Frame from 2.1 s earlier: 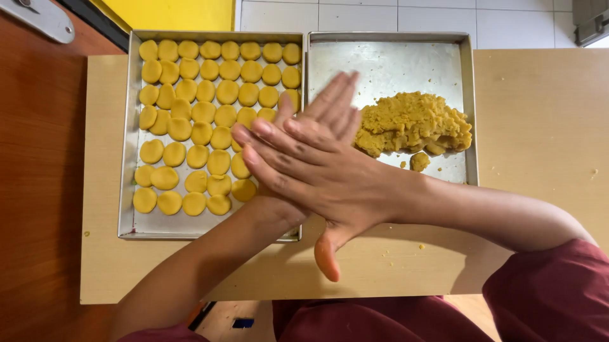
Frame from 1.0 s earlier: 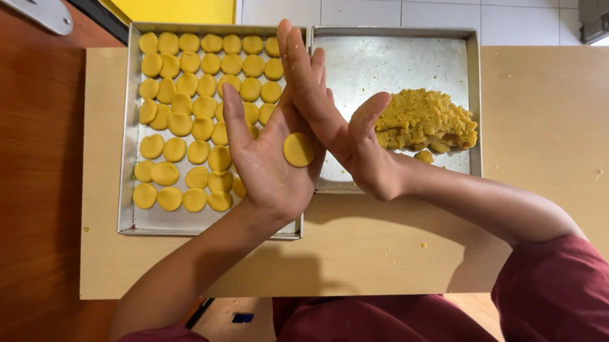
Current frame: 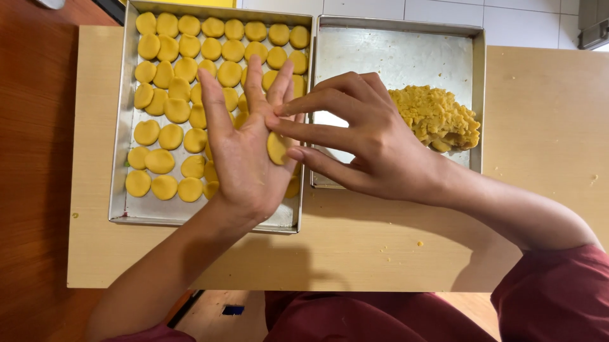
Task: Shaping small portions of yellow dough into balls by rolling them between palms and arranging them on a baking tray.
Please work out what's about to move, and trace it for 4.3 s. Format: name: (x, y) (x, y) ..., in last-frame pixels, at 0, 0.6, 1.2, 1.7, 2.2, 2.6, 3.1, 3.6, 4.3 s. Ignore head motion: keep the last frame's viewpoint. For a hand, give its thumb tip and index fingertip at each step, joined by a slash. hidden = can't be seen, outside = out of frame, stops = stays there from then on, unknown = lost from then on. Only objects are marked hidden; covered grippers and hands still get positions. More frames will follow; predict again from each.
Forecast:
small yellow dough portion: (279, 148) (243, 155) (230, 196) (231, 193) (231, 196) (237, 200) hidden hidden (236, 190)
left hand: (196, 80)/(255, 48) (115, 82)/(189, 43) (104, 90)/(143, 64) (120, 84)/(157, 61) (136, 79)/(174, 58) (153, 75)/(191, 55) (213, 73)/(246, 60) (268, 87)/(298, 83) (283, 94)/(314, 92)
right hand: (291, 154)/(270, 126) (245, 161)/(236, 145) (229, 194)/(231, 184) (232, 194)/(228, 189) (234, 198)/(228, 190) (228, 195)/(246, 187) (368, 141)/(347, 119) (378, 144)/(358, 137) (384, 121)/(374, 128)

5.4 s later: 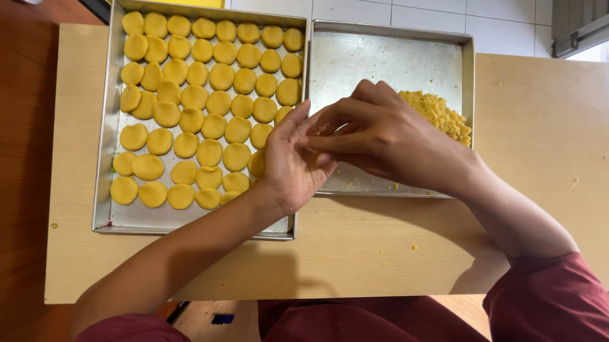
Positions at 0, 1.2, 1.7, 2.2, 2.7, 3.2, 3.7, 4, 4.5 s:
left hand: (310, 102)/(335, 112) (274, 93)/(330, 92) (262, 92)/(318, 77) (262, 91)/(318, 76) (264, 92)/(321, 78) (280, 92)/(338, 84) (278, 93)/(334, 87) (282, 94)/(338, 89) (282, 95)/(339, 90)
right hand: (326, 160)/(302, 145) (372, 141)/(363, 138) (373, 140)/(376, 129) (396, 124)/(364, 121) (381, 115)/(367, 111) (323, 138)/(321, 130) (313, 146)/(296, 130) (318, 131)/(302, 117) (314, 136)/(318, 129)

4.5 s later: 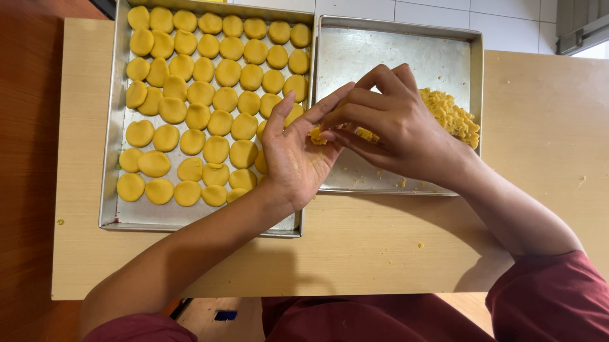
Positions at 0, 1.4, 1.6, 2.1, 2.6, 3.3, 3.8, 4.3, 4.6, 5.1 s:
left hand: (292, 92)/(349, 87) (293, 91)/(349, 90) (295, 91)/(348, 92) (293, 91)/(349, 93) (294, 92)/(348, 93) (293, 92)/(350, 90) (293, 93)/(350, 90) (295, 93)/(348, 93) (293, 93)/(348, 91) (294, 93)/(339, 98)
right hand: (326, 133)/(329, 126) (338, 121)/(326, 87) (337, 126)/(325, 88) (333, 125)/(325, 84) (335, 130)/(319, 90) (340, 129)/(325, 76) (332, 136)/(324, 79) (334, 127)/(315, 92) (328, 136)/(334, 115) (342, 112)/(335, 114)

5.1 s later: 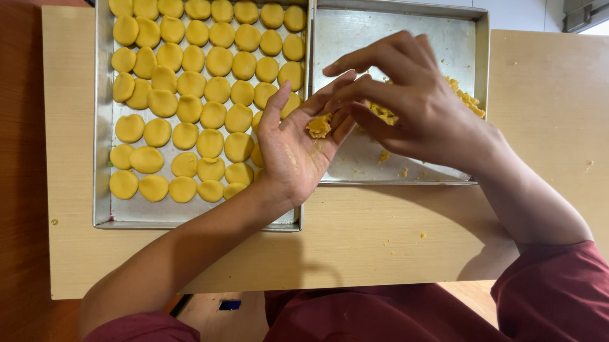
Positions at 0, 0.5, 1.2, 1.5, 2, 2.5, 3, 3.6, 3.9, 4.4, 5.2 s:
small yellow dough portion: (319, 126) (320, 126) (312, 123) (310, 123) (311, 123) (312, 123) (310, 125) (306, 121) hidden hidden (333, 123)
left hand: (288, 82)/(336, 86) (291, 81)/(350, 77) (280, 81)/(343, 72) (278, 81)/(342, 72) (279, 80)/(343, 73) (279, 81)/(343, 72) (281, 81)/(344, 69) (273, 74)/(336, 67) (273, 69)/(336, 54) (269, 77)/(334, 51) (296, 76)/(360, 68)
right hand: (340, 102)/(333, 104) (347, 109)/(344, 104) (395, 115)/(378, 102) (372, 135)/(372, 126) (373, 123)/(388, 128) (378, 105)/(382, 103) (328, 141)/(321, 127) (324, 154)/(299, 109) (315, 169)/(286, 125) (314, 225)/(249, 108) (336, 199)/(284, 39)

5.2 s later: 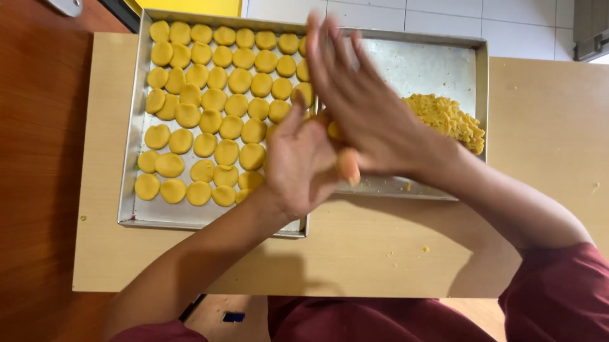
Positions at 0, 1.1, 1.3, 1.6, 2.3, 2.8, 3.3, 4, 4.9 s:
small yellow dough portion: (335, 130) hidden hidden hidden (307, 134) (300, 138) (291, 143) (278, 137) (268, 192)
left hand: (304, 90)/(361, 85) (251, 64)/(355, 61) (248, 66)/(359, 58) (240, 61)/(364, 52) (243, 67)/(331, 40) (232, 71)/(305, 30) (230, 84)/(293, 41) (195, 81)/(272, 63) (77, 89)/(162, 27)
right hand: (332, 192)/(294, 57) (325, 200)/(280, 49) (345, 207)/(282, 51) (315, 265)/(249, 149) (368, 192)/(300, 29) (306, 180)/(257, 46) (308, 131)/(268, 42) (287, 130)/(265, 96) (260, 194)/(263, 182)

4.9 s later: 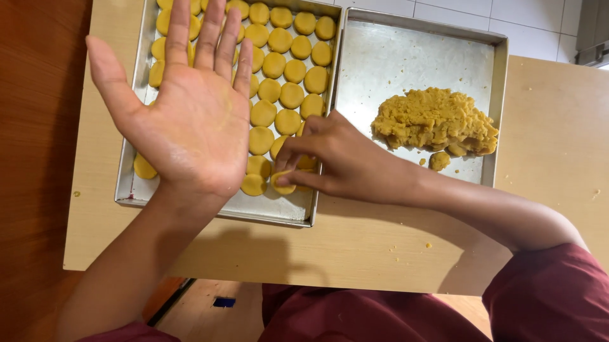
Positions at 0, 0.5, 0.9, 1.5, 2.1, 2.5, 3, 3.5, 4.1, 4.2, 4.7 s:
small yellow dough portion: (284, 181) (276, 188) (275, 190) (278, 194) (284, 194) (287, 191) (287, 191) (287, 191) hidden hidden hidden
crumbly bit of yellow dough: hidden hidden hidden hidden hidden hidden hidden (388, 111) (402, 74) (402, 74) (379, 117)
left hand: (96, 54)/outside (134, 56)/(210, 17) (160, 54)/(235, 19) (194, 41)/(267, 10) (239, 41)/(299, 18) (254, 51)/(312, 38) (266, 61)/(317, 56) (268, 63)/(317, 60) stops
right hand: (276, 184)/(278, 171) (274, 191)/(277, 186) (275, 186)/(269, 181) (278, 189)/(281, 183) (293, 190)/(305, 181) (405, 138)/(391, 115) (388, 134)/(391, 130) (390, 118)/(402, 115) (419, 110)/(413, 104) (420, 102)/(414, 97) (385, 111)/(385, 109)

